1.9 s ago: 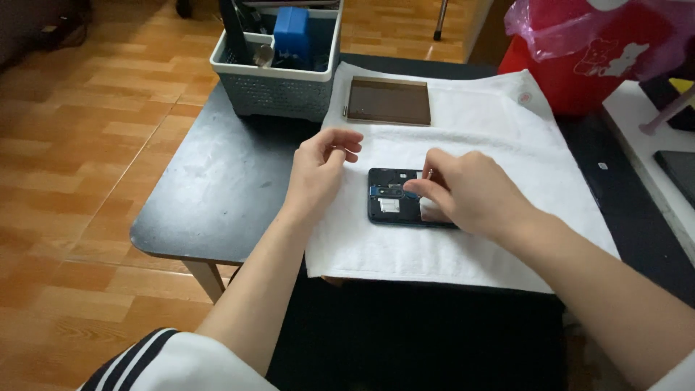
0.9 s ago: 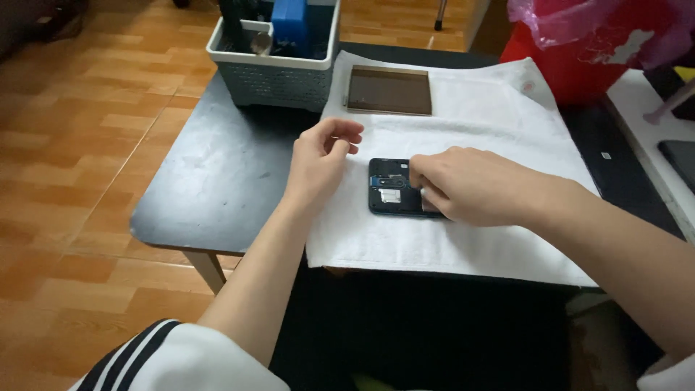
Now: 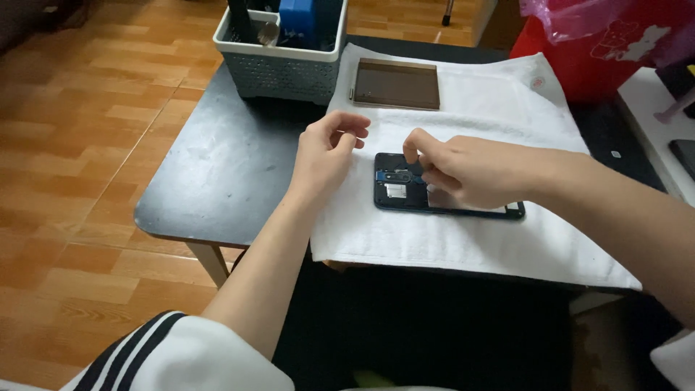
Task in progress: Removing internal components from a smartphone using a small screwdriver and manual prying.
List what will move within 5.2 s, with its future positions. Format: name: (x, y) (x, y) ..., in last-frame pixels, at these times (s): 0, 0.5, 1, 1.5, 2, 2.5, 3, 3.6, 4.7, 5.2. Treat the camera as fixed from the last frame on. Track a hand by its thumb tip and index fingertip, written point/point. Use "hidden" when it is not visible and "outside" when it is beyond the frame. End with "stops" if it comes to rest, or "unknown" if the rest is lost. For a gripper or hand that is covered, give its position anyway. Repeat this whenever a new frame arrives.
small silver screwdriver: (430, 170) (432, 157) (435, 146) (427, 133) (437, 170) (435, 171) (436, 167) (433, 182) hidden hidden
left hand: (348, 141)/(369, 123) (349, 140)/(370, 123) (348, 141)/(369, 124) (366, 148)/(381, 137) (369, 148)/(382, 138) (366, 146)/(381, 138) (365, 146)/(381, 139) (364, 146)/(379, 138) (361, 147)/(378, 138) (359, 149)/(377, 137)
right hand: (435, 175)/(415, 160) (423, 172)/(418, 171) (446, 151)/(448, 149) (417, 139)/(420, 148) (423, 165)/(439, 178) (422, 167)/(439, 181) (418, 165)/(435, 183) (439, 171)/(436, 178) (434, 183)/(420, 180) (428, 173)/(427, 179)

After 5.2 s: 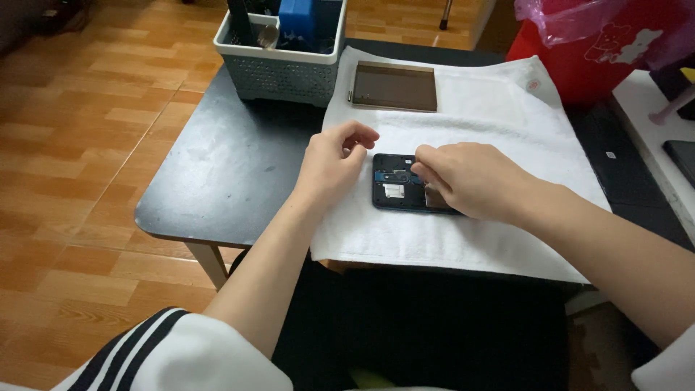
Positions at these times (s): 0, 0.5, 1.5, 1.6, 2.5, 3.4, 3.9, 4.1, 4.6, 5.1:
small silver screwdriver: hidden hidden hidden hidden hidden hidden (410, 165) (417, 169) (434, 180) (465, 172)
left hand: (359, 148)/(377, 136) (359, 149)/(377, 136) (359, 149)/(379, 137) (359, 149)/(379, 137) (358, 149)/(378, 138) (360, 149)/(379, 138) (360, 150)/(378, 138) (361, 150)/(379, 138) (414, 191)/(419, 184) (417, 184)/(424, 181)
right hand: (427, 171)/(426, 177) (430, 177)/(425, 174) (431, 177)/(411, 164) (424, 175)/(412, 166) (423, 169)/(414, 168) (430, 175)/(412, 164) (419, 158)/(412, 165) (425, 164)/(409, 158) (447, 170)/(416, 138) (472, 170)/(456, 129)

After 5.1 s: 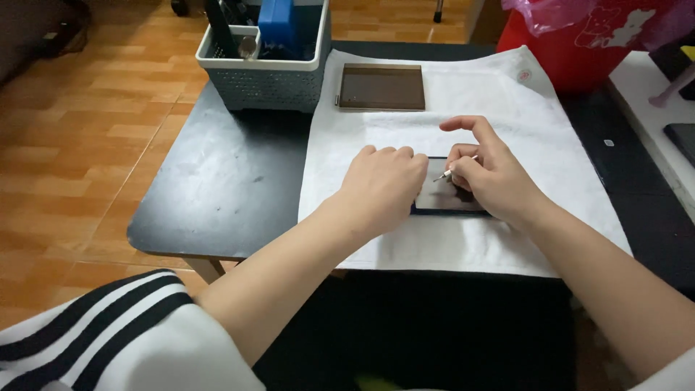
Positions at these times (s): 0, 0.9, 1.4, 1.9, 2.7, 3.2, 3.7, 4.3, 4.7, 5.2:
small silver screwdriver: (451, 172) (451, 167) (443, 171) (424, 170) (420, 169) (414, 169) (414, 179) (434, 157) (439, 158) (447, 159)
left hand: (404, 187)/(412, 183) (399, 193)/(405, 191) (398, 189)/(405, 181) (379, 174)/(384, 156) (377, 177)/(385, 156) (376, 176)/(385, 156) (377, 176)/(386, 158) (387, 183)/(392, 170) (399, 194)/(400, 187) (406, 191)/(408, 189)
right hand: (457, 169)/(439, 128) (453, 166)/(437, 134) (439, 171)/(432, 146) (413, 160)/(419, 175) (407, 158)/(416, 174) (403, 163)/(417, 180) (407, 161)/(417, 176) (419, 154)/(421, 159) (425, 137)/(429, 170) (435, 138)/(435, 169)

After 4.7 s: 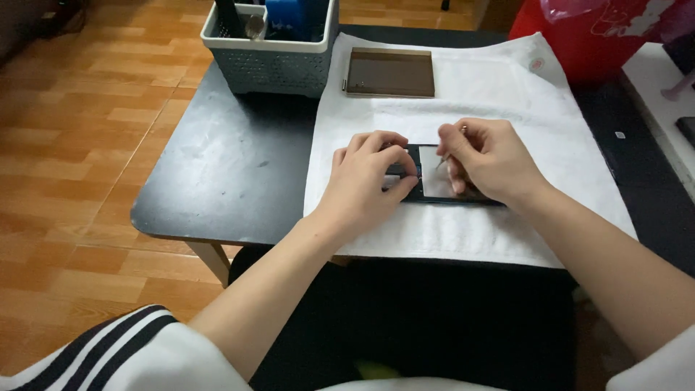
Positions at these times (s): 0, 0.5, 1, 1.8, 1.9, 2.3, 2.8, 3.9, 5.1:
small silver screwdriver: (451, 148) (459, 149) (459, 149) (460, 150) (460, 152) (460, 149) (462, 149) (436, 174) (429, 175)
left hand: (409, 184)/(410, 177) (415, 181)/(418, 179) (408, 176)/(414, 175) (406, 183)/(410, 175) (405, 183)/(409, 174) (392, 158)/(396, 158) (351, 90)/(353, 72) (380, 122)/(384, 115) (377, 149)/(387, 143)
right hand: (437, 126)/(440, 160) (448, 128)/(446, 159) (448, 129)/(448, 161) (450, 131)/(450, 163) (449, 131)/(450, 163) (449, 130)/(448, 161) (452, 130)/(455, 160) (426, 156)/(430, 180) (416, 159)/(441, 183)

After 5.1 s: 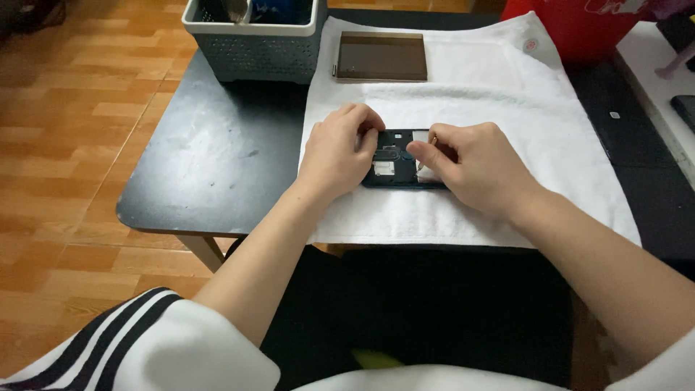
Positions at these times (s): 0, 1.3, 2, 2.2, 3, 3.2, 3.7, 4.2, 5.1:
left hand: (371, 133)/(381, 128) (369, 136)/(379, 130) (369, 136)/(379, 130) (368, 137)/(378, 131) (370, 136)/(380, 130) (369, 138)/(379, 130) (368, 138)/(379, 129) (385, 173)/(407, 176) (401, 181)/(409, 177)
right hand: (411, 142)/(436, 166) (415, 167)/(423, 176) (414, 161)/(414, 169) (412, 156)/(415, 163) (412, 159)/(419, 167) (418, 162)/(414, 159) (409, 151)/(415, 161) (419, 164)/(408, 158) (417, 163)/(406, 153)

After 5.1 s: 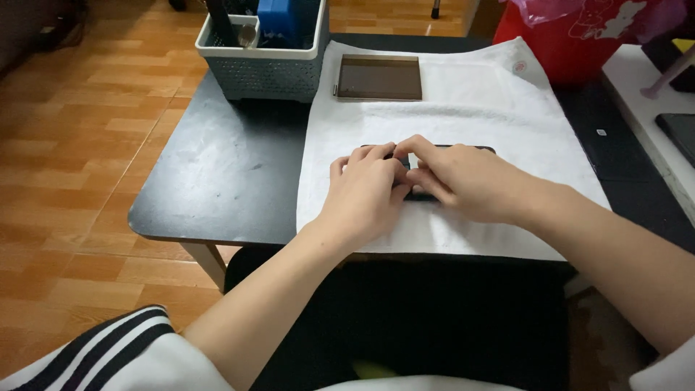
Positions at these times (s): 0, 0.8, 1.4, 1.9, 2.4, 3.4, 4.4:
small silver screwdriver: hidden hidden hidden (423, 181) (506, 132) (498, 132) (494, 136)
left hand: (398, 192)/(406, 188) (394, 192)/(406, 189) (393, 192)/(408, 188) (407, 196)/(410, 191) (396, 183)/(398, 186) (344, 88)/(347, 60) (369, 133)/(377, 134)
right hand: (412, 175)/(402, 166) (420, 181)/(396, 160) (418, 176)/(397, 162) (434, 182)/(402, 156) (500, 127)/(493, 135) (484, 124)/(498, 141) (491, 133)/(500, 144)

